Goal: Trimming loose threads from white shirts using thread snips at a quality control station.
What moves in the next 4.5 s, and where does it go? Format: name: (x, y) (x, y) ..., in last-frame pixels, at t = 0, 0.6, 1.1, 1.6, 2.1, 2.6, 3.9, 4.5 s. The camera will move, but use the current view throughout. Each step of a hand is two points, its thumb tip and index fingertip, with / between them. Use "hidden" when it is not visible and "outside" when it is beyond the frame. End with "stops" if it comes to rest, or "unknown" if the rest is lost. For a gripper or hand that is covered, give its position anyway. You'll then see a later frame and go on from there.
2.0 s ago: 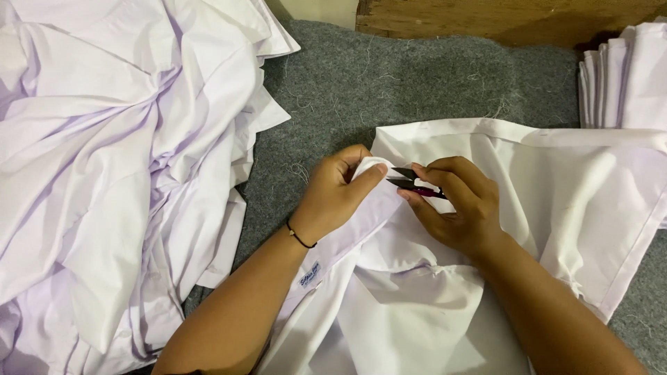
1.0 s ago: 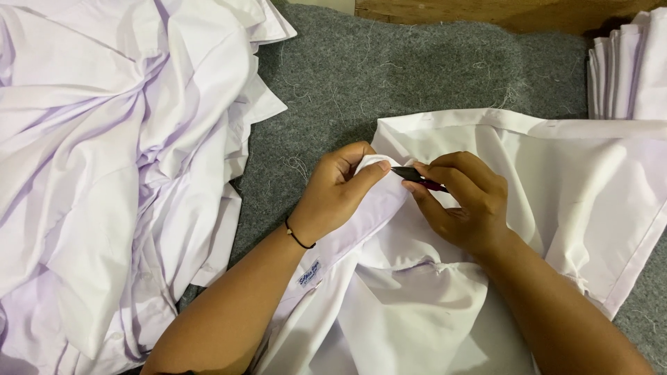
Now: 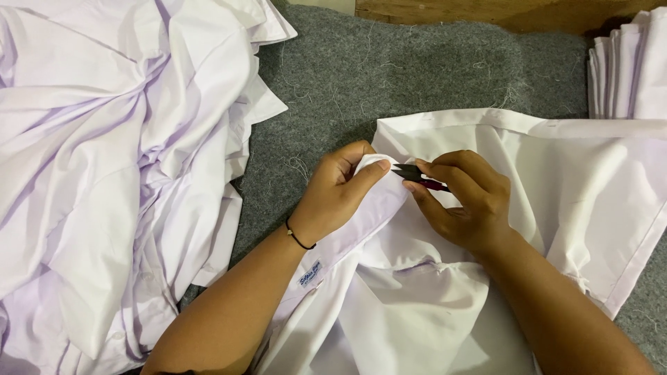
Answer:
black and magenta thread snips: (422, 178) (423, 177) (441, 171) (430, 180) (432, 181) (430, 183) (428, 184) (438, 179)
left hand: (386, 163)/(377, 180) (385, 161)/(379, 176) (382, 167)/(375, 156) (386, 163)/(382, 151) (394, 179)/(392, 167) stops
right hand: (412, 173)/(417, 161) (417, 172)/(421, 163) (422, 169)/(435, 148) (413, 181)/(423, 159) (420, 180)/(428, 159) (417, 188)/(421, 168) (416, 186)/(421, 167) (424, 182)/(432, 158)

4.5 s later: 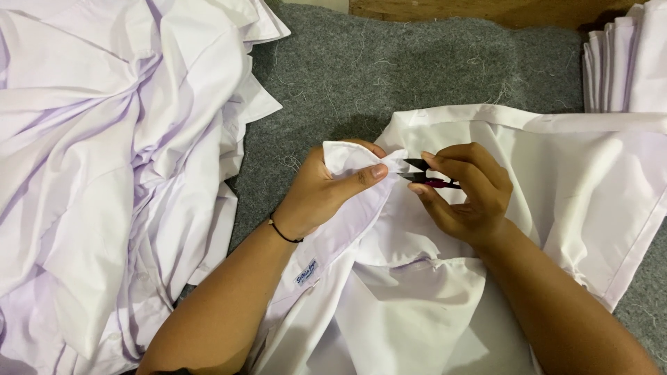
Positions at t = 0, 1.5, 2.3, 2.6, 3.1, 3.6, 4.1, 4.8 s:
black and magenta thread snips: (429, 175) (422, 176) (422, 177) (423, 177) (444, 163) (431, 176) (426, 175) (429, 165)
left hand: (384, 172)/(384, 163) (386, 174)/(389, 168) (387, 175)/(389, 168) (385, 174)/(387, 164) (357, 144)/(356, 136) (358, 139)/(360, 128) (338, 123)/(339, 116) (317, 154)/(312, 128)
right hand: (416, 178)/(423, 154) (415, 172)/(420, 157) (416, 172)/(419, 160) (417, 173)/(421, 161) (425, 166)/(437, 141) (410, 183)/(415, 156) (415, 176)/(408, 158) (419, 160)/(411, 148)

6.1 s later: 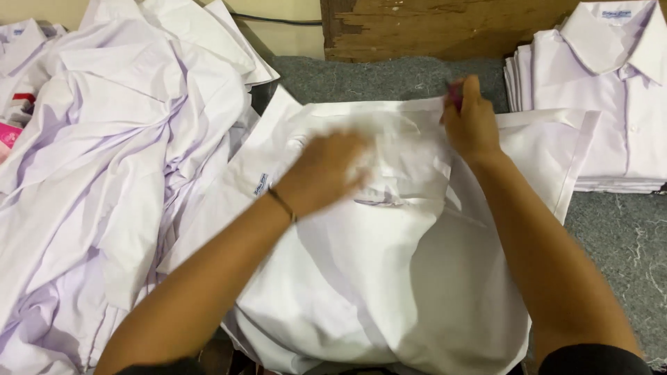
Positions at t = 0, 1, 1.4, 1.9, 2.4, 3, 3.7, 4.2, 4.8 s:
black and magenta thread snips: (454, 96) (411, 204) (401, 196) (415, 191) (412, 192) (489, 216) (491, 194) (513, 163) (498, 167)
white collared shirt: (396, 221) (381, 239) (378, 235) (382, 235) (378, 227) (357, 230) (338, 237) (346, 247) (356, 231)
left hand: (364, 173)/(358, 151) (303, 220)/(268, 176) (282, 191)/(269, 161) (377, 211)/(382, 194) (325, 180)/(321, 176) (291, 191)/(285, 183) (265, 205)/(260, 198) (384, 210)/(390, 195) (412, 195)/(413, 191)
right hand: (446, 101)/(451, 96) (406, 214)/(414, 211) (394, 203)/(404, 202) (400, 213)/(413, 206) (410, 209)/(413, 204) (481, 238)/(484, 222) (498, 209)/(492, 192) (486, 178)/(503, 178) (479, 176)/(483, 170)

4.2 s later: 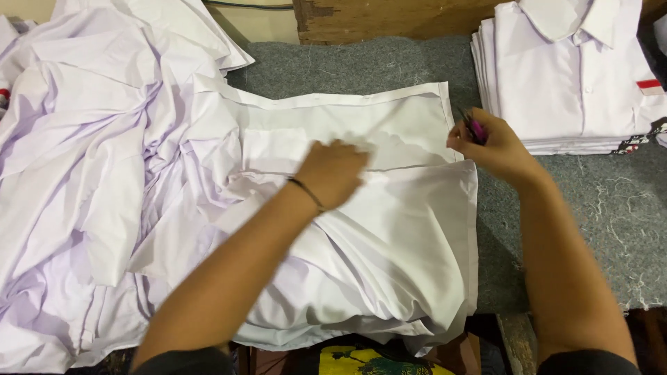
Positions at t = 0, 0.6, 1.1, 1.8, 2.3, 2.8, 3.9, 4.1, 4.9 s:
black and magenta thread snips: (472, 126) (461, 132) (425, 150) (405, 161) (404, 163) (399, 163) (413, 165) (435, 153) (423, 141)
white collared shirt: (323, 219) (332, 203) (328, 188) (322, 191) (321, 192) (320, 192) (323, 196) (329, 200) (331, 192)
left hand: (356, 180)/(362, 166) (383, 165)/(384, 161) (388, 169)/(392, 154) (385, 170)/(386, 163) (384, 167)/(385, 163) (386, 168)/(387, 163) (345, 154)/(345, 160) (325, 163)/(321, 162) (387, 151)/(381, 147)
right hand: (450, 143)/(465, 141) (444, 142)/(448, 136) (411, 154)/(415, 144) (395, 167)/(399, 157) (396, 168)/(399, 159) (393, 168)/(398, 157) (412, 172)/(405, 156) (437, 159)/(428, 146) (411, 148)/(415, 136)

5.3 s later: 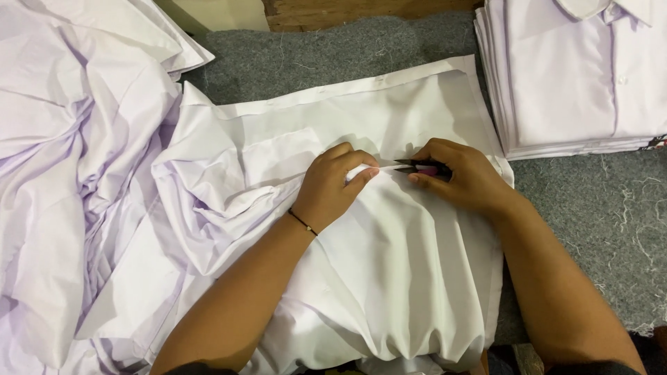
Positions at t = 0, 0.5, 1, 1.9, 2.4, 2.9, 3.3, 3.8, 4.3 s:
black and magenta thread snips: (423, 167) (421, 169) (411, 171) (405, 172) (412, 171) (426, 158) (419, 158) (406, 171) (406, 172)
left hand: (371, 171)/(375, 166) (370, 171)/(374, 165) (370, 171)/(373, 166) (374, 171)/(374, 165) (365, 174)/(363, 162) (336, 174)/(334, 166) (356, 175)/(355, 165) (371, 178)/(373, 170) (370, 176)/(375, 172)
right hand: (408, 178)/(414, 160) (410, 176)/(414, 165) (403, 178)/(407, 164) (393, 180)/(399, 165) (399, 182)/(407, 158) (412, 169)/(425, 148) (404, 168)/(412, 148) (394, 177)/(398, 159) (394, 179)/(398, 159)

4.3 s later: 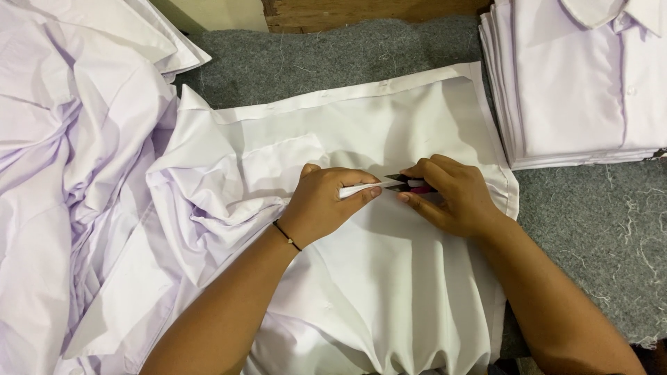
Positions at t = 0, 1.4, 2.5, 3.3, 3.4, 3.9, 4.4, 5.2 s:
black and magenta thread snips: (413, 184) (458, 170) (498, 193) (490, 146) (499, 142) (535, 138) (538, 131) (491, 154)
white collared shirt: (323, 234) (326, 230) (338, 257) (339, 247) (340, 242) (350, 242) (341, 237) (333, 234)
left hand: (377, 188)/(381, 183) (353, 175)/(352, 176) (270, 236)/(262, 213) (202, 119)/(198, 107) (203, 112)/(198, 100) (330, 146)/(351, 110) (454, 156)/(461, 140) (427, 156)/(446, 156)
right hand: (401, 191)/(404, 171) (449, 185)/(452, 164) (497, 212)/(498, 193) (488, 154)/(494, 144) (489, 154)/(495, 142) (516, 136)/(520, 140) (515, 134)/(524, 137) (467, 153)/(483, 149)

